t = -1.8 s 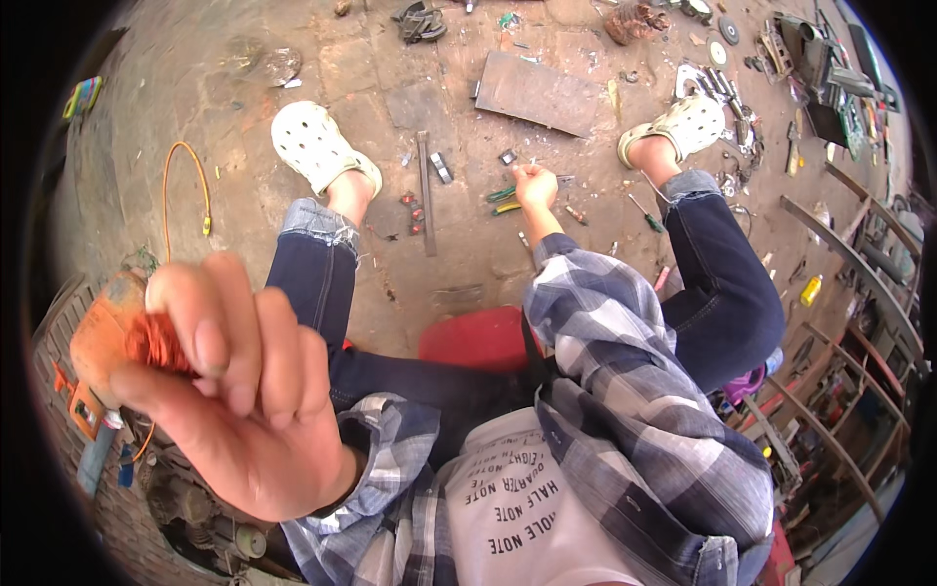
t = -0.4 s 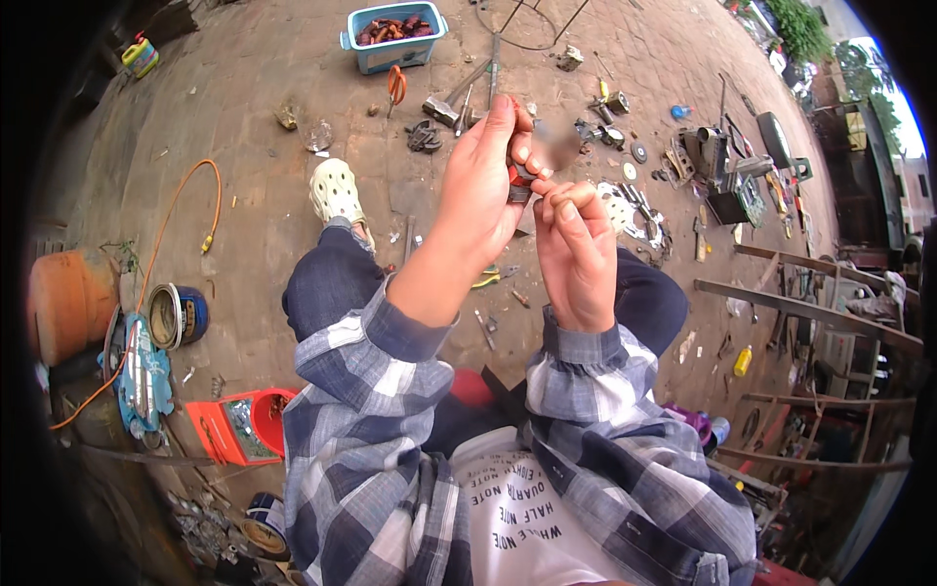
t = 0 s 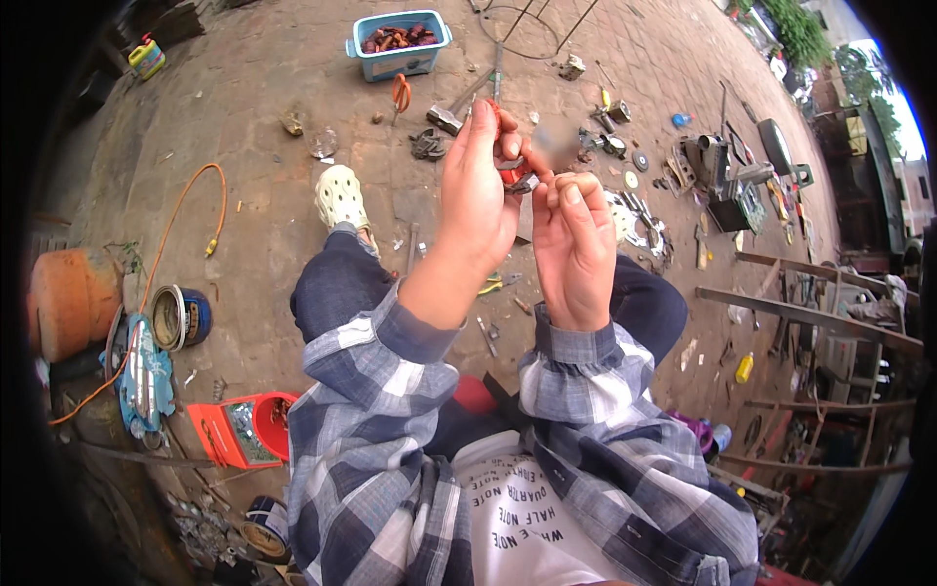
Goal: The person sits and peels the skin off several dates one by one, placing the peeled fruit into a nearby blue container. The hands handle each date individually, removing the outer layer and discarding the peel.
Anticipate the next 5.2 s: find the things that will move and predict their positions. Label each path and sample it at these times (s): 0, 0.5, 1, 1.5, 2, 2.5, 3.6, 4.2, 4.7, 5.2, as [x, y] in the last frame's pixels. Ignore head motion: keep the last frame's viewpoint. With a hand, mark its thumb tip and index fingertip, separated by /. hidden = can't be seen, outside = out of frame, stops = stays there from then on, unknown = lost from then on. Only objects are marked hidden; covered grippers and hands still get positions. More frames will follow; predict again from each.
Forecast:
orange copper wire bundle: [495, 111] [493, 112] [491, 112] [513, 91] [499, 94] hidden hidden hidden hidden [580, 148]
small dark transformer with copper winding: [515, 174] [506, 182] [517, 180] [526, 179] [530, 209] [520, 203] [529, 204] [508, 186] [490, 178] [522, 245]
left hand: [475, 102]/[511, 125] [447, 96]/[483, 118] [467, 98]/[504, 125] [504, 97]/[522, 124] [479, 92]/[517, 124] [447, 88]/[478, 118] [484, 103]/[511, 135] [432, 88]/[470, 114] [441, 81]/[476, 105] [570, 130]/[573, 182]
right hand: [573, 191]/[571, 192] [551, 202]/[554, 205] [582, 189]/[574, 189] [586, 203]/[587, 207] [606, 183]/[597, 192] [567, 210]/[571, 214] [591, 208]/[589, 215] [572, 247]/[580, 257] [583, 250]/[584, 251] [641, 204]/[638, 199]

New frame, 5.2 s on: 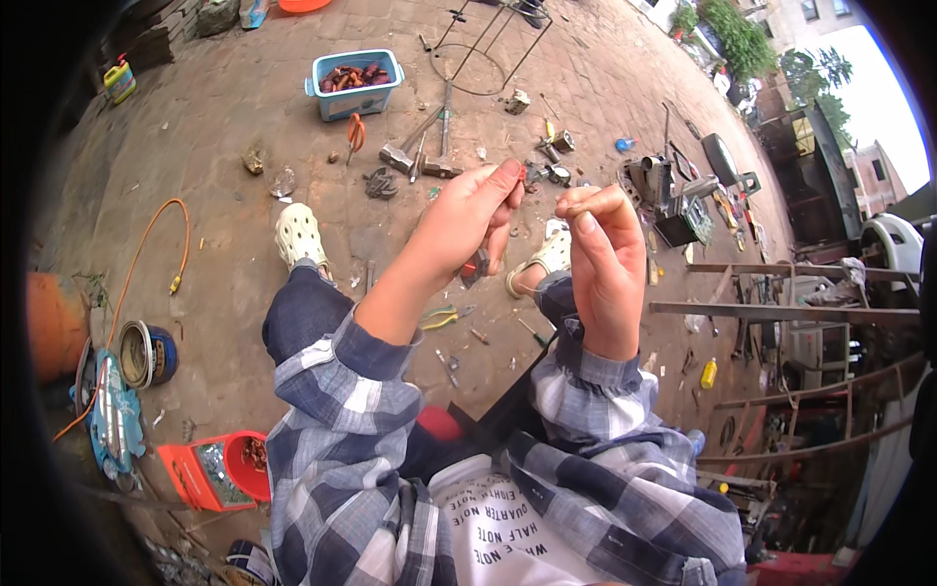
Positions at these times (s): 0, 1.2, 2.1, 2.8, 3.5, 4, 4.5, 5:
orange copper wire bundle: [521, 174] [516, 194] [534, 215] [536, 212] hidden hidden [532, 210] [528, 206]
small dark transformer with copper winding: [473, 267] [474, 272] [479, 290] stops
left hand: [512, 159]/[517, 206] [500, 153]/[513, 217] [523, 179]/[531, 239] [531, 197]/[527, 231] [536, 193]/[535, 231] [530, 198]/[532, 231] [527, 188]/[537, 229] [520, 190]/[524, 219]
right hand: [578, 219]/[575, 214] [645, 230]/[641, 237] [563, 203]/[543, 196] [577, 218]/[580, 187] [542, 215]/[541, 198] [541, 215]/[541, 192] [527, 221]/[527, 196] [525, 231]/[539, 207]

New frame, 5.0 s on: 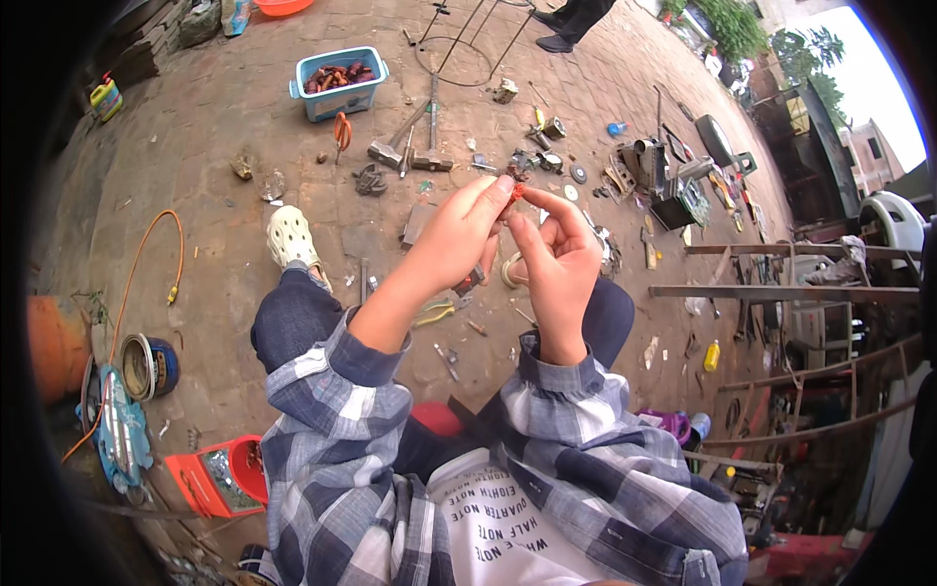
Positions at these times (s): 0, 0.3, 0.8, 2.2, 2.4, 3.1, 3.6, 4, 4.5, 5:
orange copper wire bundle: [514, 195] [516, 190] [496, 184] [510, 177] [521, 195] [532, 204] [512, 213] [524, 197] [516, 176] [514, 178]
left hand: [505, 179]/[511, 209] [506, 179]/[507, 209] [487, 161]/[494, 205] [499, 175]/[515, 195] [500, 172]/[528, 216] [513, 181]/[537, 228] [510, 198]/[501, 211] [513, 178]/[519, 216] [509, 170]/[503, 207] [509, 178]/[499, 210]
right hand: [512, 221]/[527, 195] [520, 210]/[536, 188] [548, 252]/[552, 247] [535, 227]/[537, 219] [560, 224]/[547, 221] [561, 207]/[546, 202] [527, 207]/[530, 205] [523, 214]/[533, 205] [596, 200]/[551, 186] [586, 208]/[580, 176]

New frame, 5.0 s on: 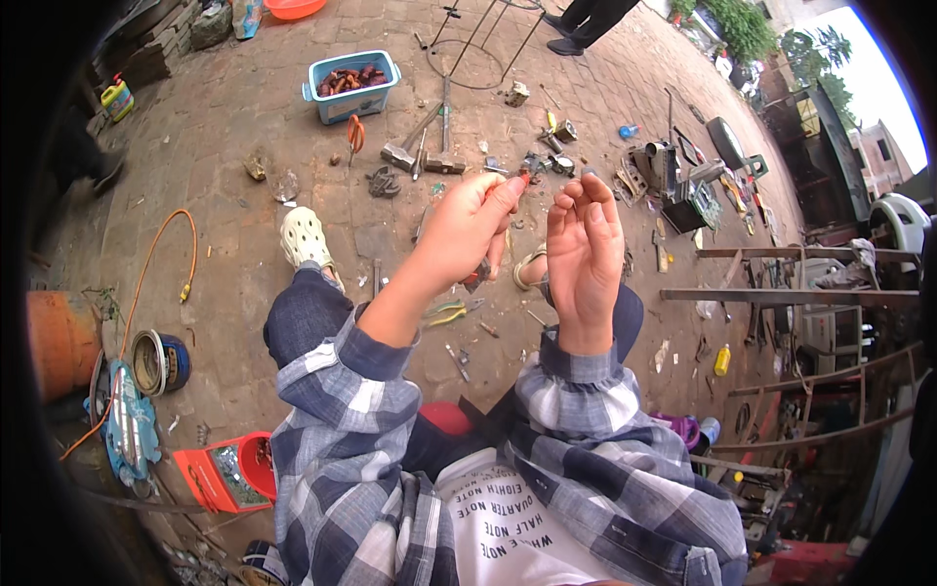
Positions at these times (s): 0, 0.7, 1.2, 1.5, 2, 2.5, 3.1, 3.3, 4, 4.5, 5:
orange copper wire bundle: [523, 180] [525, 197] [524, 197] [523, 194] [523, 197] [537, 199] [535, 195] [524, 198] stops
left hand: [518, 180]/[509, 212] [536, 199]/[522, 214] [536, 198]/[523, 213] [535, 195]/[524, 216] [537, 198]/[525, 214] [532, 192]/[525, 223] [533, 194]/[523, 224] [536, 197]/[526, 219] [539, 203]/[523, 216] [539, 208]/[515, 211] [534, 193]/[531, 215]
right hand: [594, 210]/[588, 178] [605, 204]/[584, 214] [591, 207]/[572, 210] [581, 214]/[563, 220] [589, 205]/[569, 220] [534, 225]/[538, 202] [603, 209]/[589, 194] [579, 212]/[560, 201] [580, 208]/[558, 215] [590, 200]/[545, 192] [549, 217]/[554, 191]

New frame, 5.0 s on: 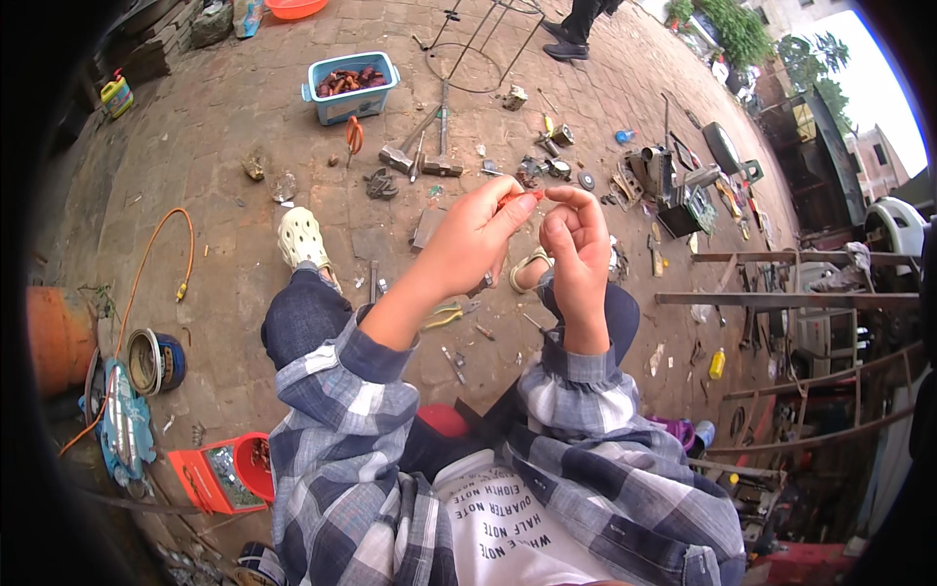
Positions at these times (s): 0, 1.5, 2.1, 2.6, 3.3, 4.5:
left hand: [532, 195]/[529, 217] [518, 184]/[521, 217] [529, 197]/[522, 212] [505, 176]/[518, 211] [521, 189]/[529, 222] [509, 184]/[518, 215]
right hand: [547, 219]/[551, 194] [535, 224]/[535, 213] [545, 210]/[548, 193] [540, 222]/[547, 197] [553, 205]/[547, 195] [537, 225]/[537, 217]

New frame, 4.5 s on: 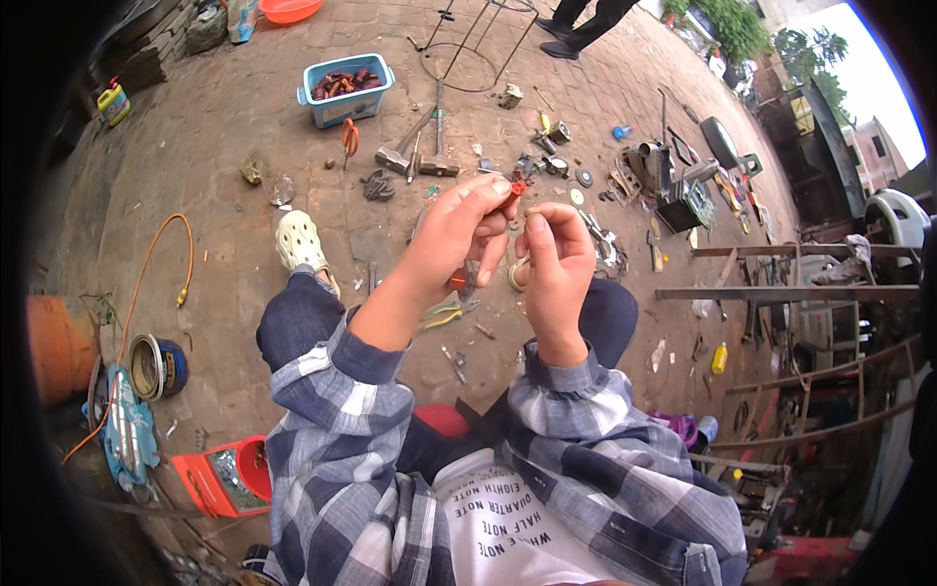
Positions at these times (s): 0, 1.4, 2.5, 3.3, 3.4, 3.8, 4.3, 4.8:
orange copper wire bundle: [514, 192] [519, 198] [511, 197] [498, 226] [499, 235] [495, 197] [506, 194] [528, 201]
small dark transformer with copper winding: [463, 280] [459, 280] [453, 278] [450, 294] [451, 294] [454, 295] [459, 295] [463, 296]
left hand: [500, 183]/[511, 213] [510, 193]/[516, 214] [502, 184]/[504, 218] [522, 231]/[510, 249] [515, 241]/[500, 239] [508, 202]/[488, 205] [515, 201]/[499, 199] [510, 187]/[520, 233]
right hand: [530, 223]/[530, 215] [527, 212]/[523, 197] [522, 220]/[534, 204] [520, 219]/[515, 226] [511, 215]/[512, 225] [513, 190]/[523, 196] [534, 194]/[514, 200] [530, 204]/[533, 213]

